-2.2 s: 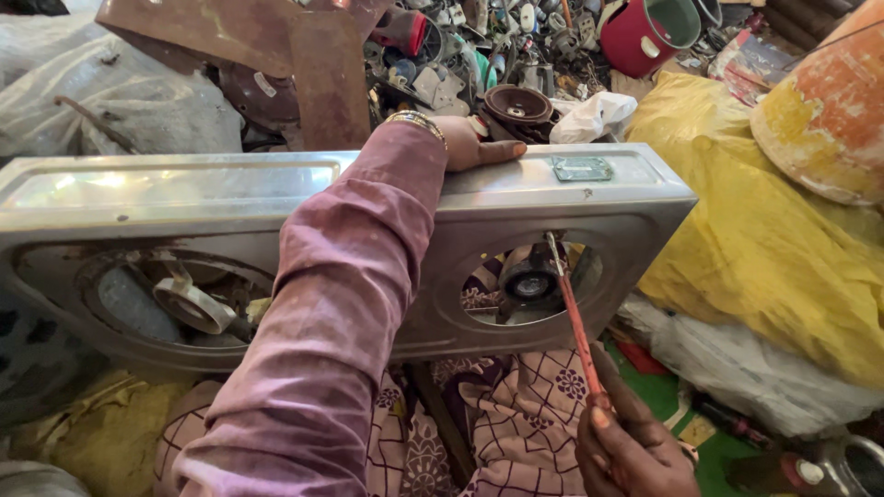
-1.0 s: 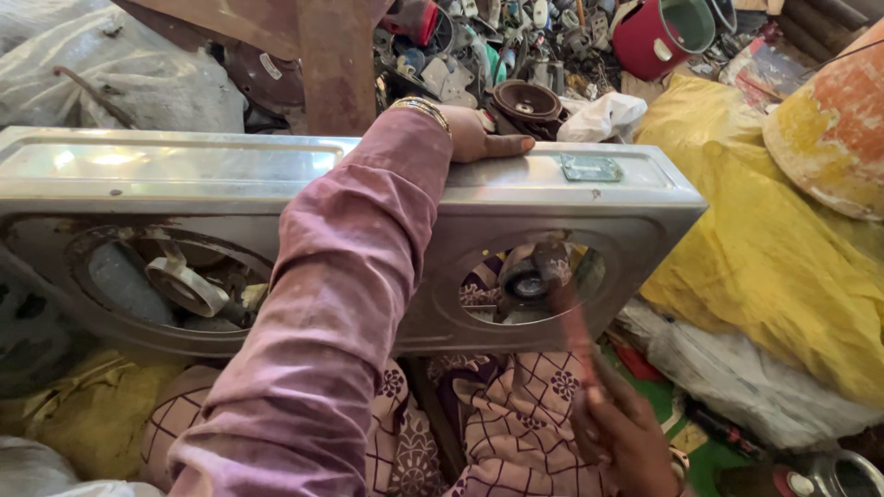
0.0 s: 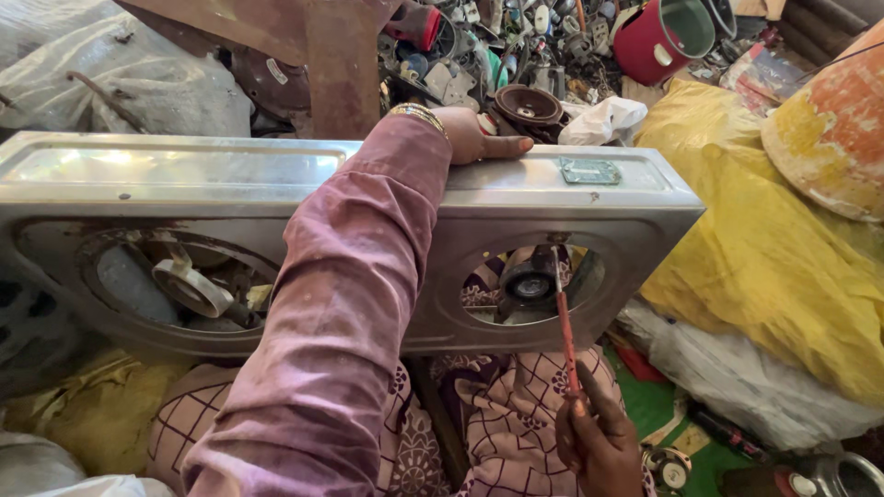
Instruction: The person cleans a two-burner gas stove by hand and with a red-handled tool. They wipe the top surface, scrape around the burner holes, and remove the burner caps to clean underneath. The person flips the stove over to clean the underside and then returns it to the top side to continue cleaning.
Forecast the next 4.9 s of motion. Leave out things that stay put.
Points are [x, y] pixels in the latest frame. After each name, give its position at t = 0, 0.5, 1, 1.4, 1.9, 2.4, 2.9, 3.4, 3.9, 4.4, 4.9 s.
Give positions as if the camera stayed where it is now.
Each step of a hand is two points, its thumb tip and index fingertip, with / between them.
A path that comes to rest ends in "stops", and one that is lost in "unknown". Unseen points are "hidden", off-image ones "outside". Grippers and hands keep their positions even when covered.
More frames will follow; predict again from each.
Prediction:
red-handled screwdriver: [569, 348] [565, 348] [532, 338] [562, 340] [504, 347] [565, 327] [568, 330] [561, 337] [574, 353] [580, 351] [587, 351]
left hand: [531, 150]/[481, 156] [531, 150]/[479, 134] [533, 152]/[480, 152] [529, 151]/[473, 136] [524, 149]/[470, 130] [522, 152]/[468, 136] [525, 148]/[468, 126] [524, 146]/[467, 127] [527, 148]/[474, 124] [525, 148]/[469, 126] [526, 148]/[468, 150]
right hand: [576, 405]/[576, 362] [574, 400]/[570, 359] [546, 395]/[547, 358] [557, 394]/[572, 356] [538, 410]/[540, 367] [565, 394]/[579, 357] [560, 401]/[579, 362] [553, 401]/[572, 361] [589, 417]/[574, 367] [608, 419]/[579, 389] [608, 418]/[586, 386]

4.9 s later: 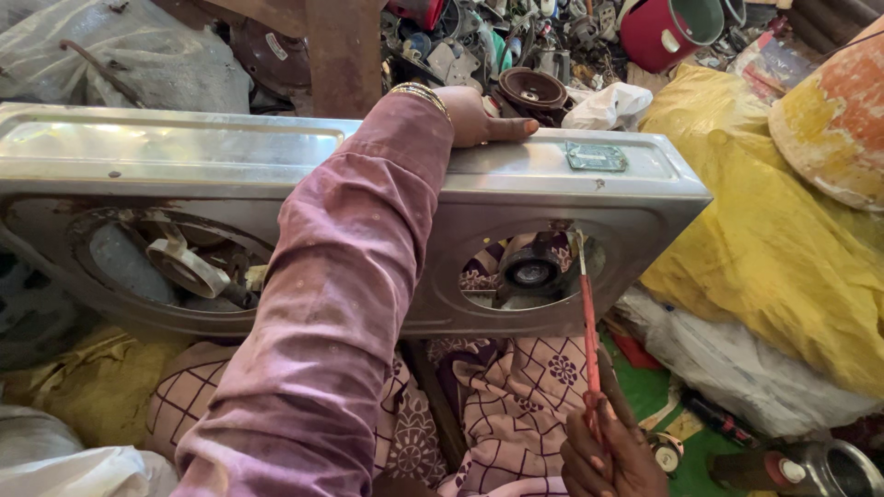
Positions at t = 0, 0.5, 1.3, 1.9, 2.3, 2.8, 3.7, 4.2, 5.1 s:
red-handled screwdriver: [591, 342] [575, 339] [627, 352] [579, 342] [578, 341] [582, 341] [587, 345] [439, 350] [713, 373]
left hand: [537, 133]/[476, 134] [539, 131]/[479, 130] [539, 130]/[478, 131] [540, 132]/[483, 138] [540, 132]/[482, 132] [540, 133]/[486, 131] [540, 139]/[483, 138] [554, 149]/[521, 135] [535, 142]/[493, 138]
right hand: [610, 410]/[589, 378] [595, 417]/[575, 367] [636, 424]/[623, 363] [591, 422]/[585, 367] [589, 415]/[584, 362] [586, 417]/[585, 360] [596, 418]/[586, 356] [476, 396]/[461, 370] [737, 397]/[748, 388]

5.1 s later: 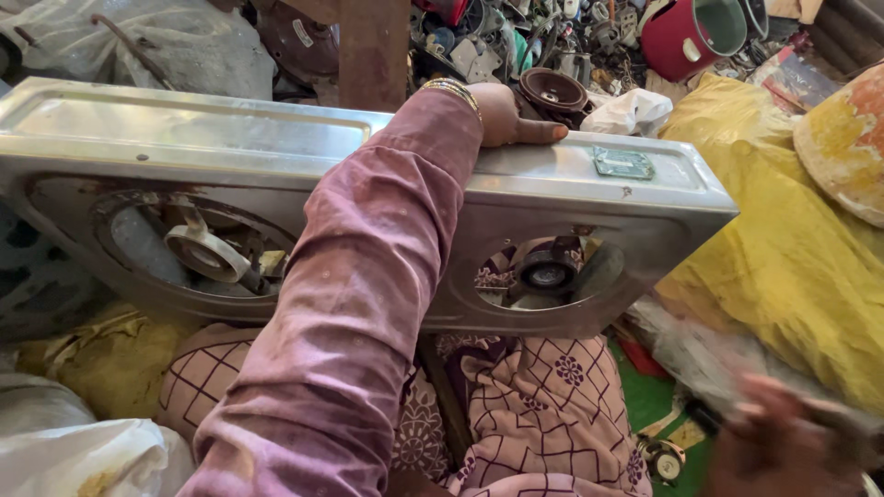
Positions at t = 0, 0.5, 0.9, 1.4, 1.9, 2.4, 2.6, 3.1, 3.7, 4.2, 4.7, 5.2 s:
steel two-burner gas stove: [370, 218] [386, 231] [391, 231] [438, 227] [460, 198] [426, 204] [412, 208] [380, 197] [358, 200] [360, 204] [352, 204] [367, 209]
red-handled screwdriver: [732, 373] [692, 257] [659, 164] [619, 47] [624, 32] [605, 70] [612, 86] hidden hidden hidden hidden [595, 86]
left hand: [564, 137]/[518, 131] [553, 135]/[552, 104] [563, 135]/[529, 123] [588, 223]/[587, 228] [547, 272]/[539, 236] [492, 249]/[491, 264] [496, 247]/[499, 257] [498, 245]/[507, 242] [498, 250]/[502, 235] [554, 266]/[508, 229] [557, 251]/[523, 237] [556, 260]/[524, 239]

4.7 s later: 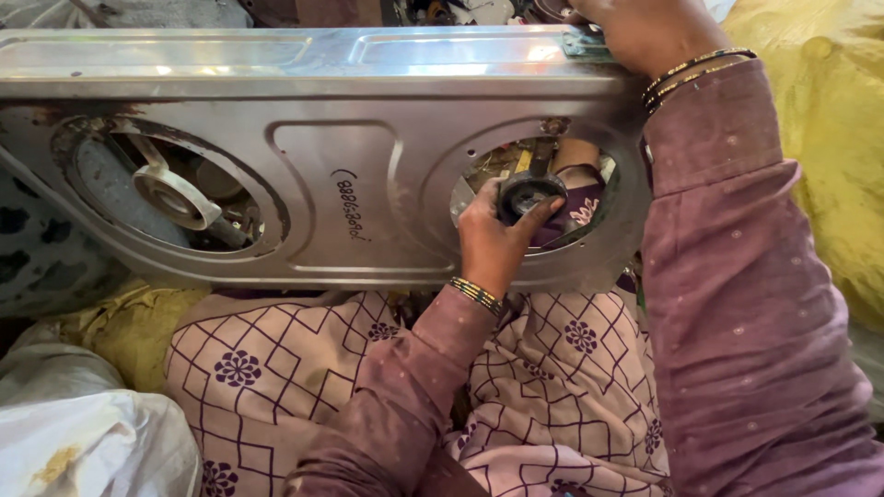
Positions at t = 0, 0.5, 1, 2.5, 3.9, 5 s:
left hand: [556, 199]/[520, 187] [558, 210]/[522, 189] [542, 198]/[524, 193] [554, 209]/[526, 192] [547, 233]/[497, 168] [538, 66]/outside
right hand: [579, 4]/outside outside/[593, 21] outside/[602, 14] [576, 9]/[604, 20] [578, 8]/[609, 6] [557, 18]/outside

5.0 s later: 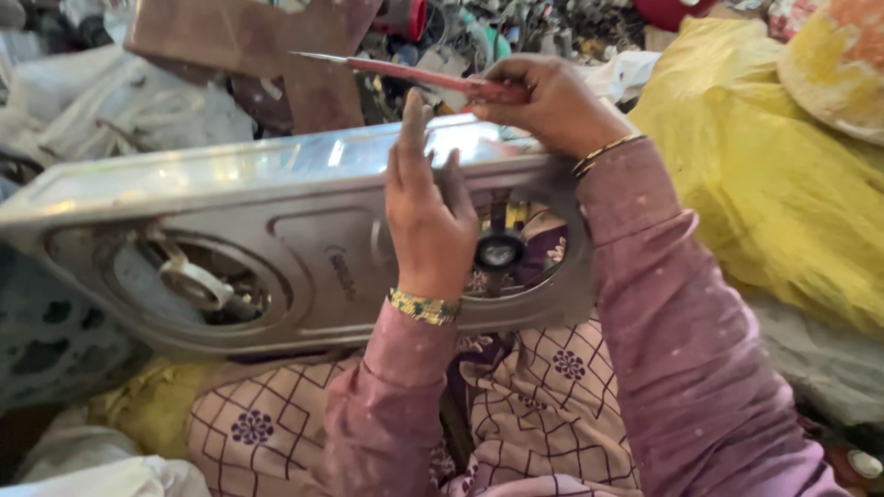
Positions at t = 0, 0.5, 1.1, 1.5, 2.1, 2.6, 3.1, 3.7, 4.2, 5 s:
red-handled screwdriver: [421, 76] [397, 127] [385, 270] [498, 295] [506, 311] [506, 316] [510, 317] [508, 312] [506, 324] [509, 319]
left hand: [457, 161]/[427, 107] [470, 137]/[486, 95] [318, 437]/[334, 404] [529, 459]/[487, 434] [550, 482]/[518, 440] [540, 490]/[527, 444] [533, 484]/[524, 445] [563, 473]/[518, 436] [543, 483]/[530, 449] [539, 479]/[527, 443]
right hand: [477, 115]/[481, 93] [483, 127]/[492, 114] [500, 73]/[524, 78] [498, 83]/[522, 86] [494, 82]/[518, 87] [491, 84]/[517, 89] [492, 81]/[516, 88] [489, 86]/[513, 88] stops

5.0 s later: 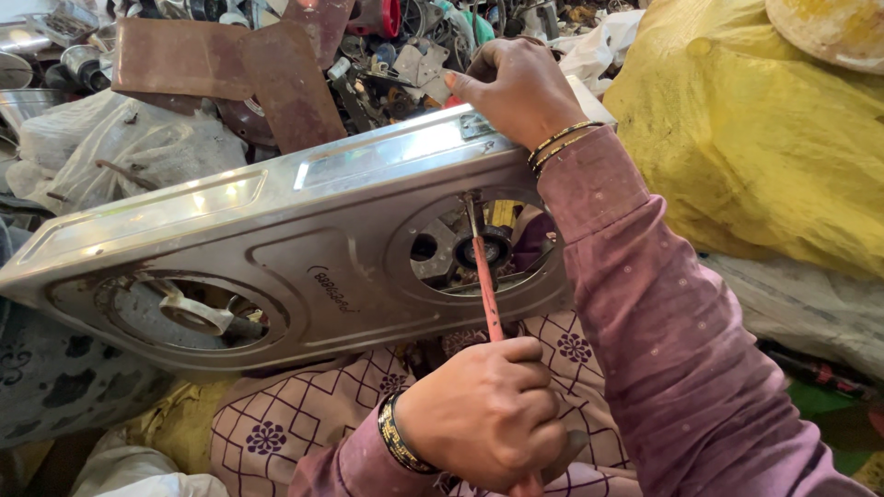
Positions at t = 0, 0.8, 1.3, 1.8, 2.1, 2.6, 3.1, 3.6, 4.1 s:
steel two-burner gas stove: [322, 250] [322, 252] [326, 253] [327, 248] [332, 247] [340, 254] [350, 241] [329, 259] [349, 252]
red-handled screwdriver: [492, 315] [492, 318] [492, 316] [430, 320] [422, 378] [473, 376] [396, 316] [246, 339] [287, 312]
left hand: [534, 472]/[518, 437] [531, 476]/[518, 442] [531, 479]/[517, 442] [476, 462]/[457, 434] [485, 476]/[460, 459] [481, 386]/[476, 385] [401, 337]/[388, 338] [255, 321]/[246, 313] [303, 300]/[307, 316]
right hand: [449, 80]/[478, 76] [453, 80]/[480, 76] [455, 83]/[481, 79] [454, 78]/[480, 72] [464, 73]/[486, 64] [479, 35]/[514, 54] [484, 107]/[499, 102] [448, 165]/[466, 139] [473, 283]/[529, 234]

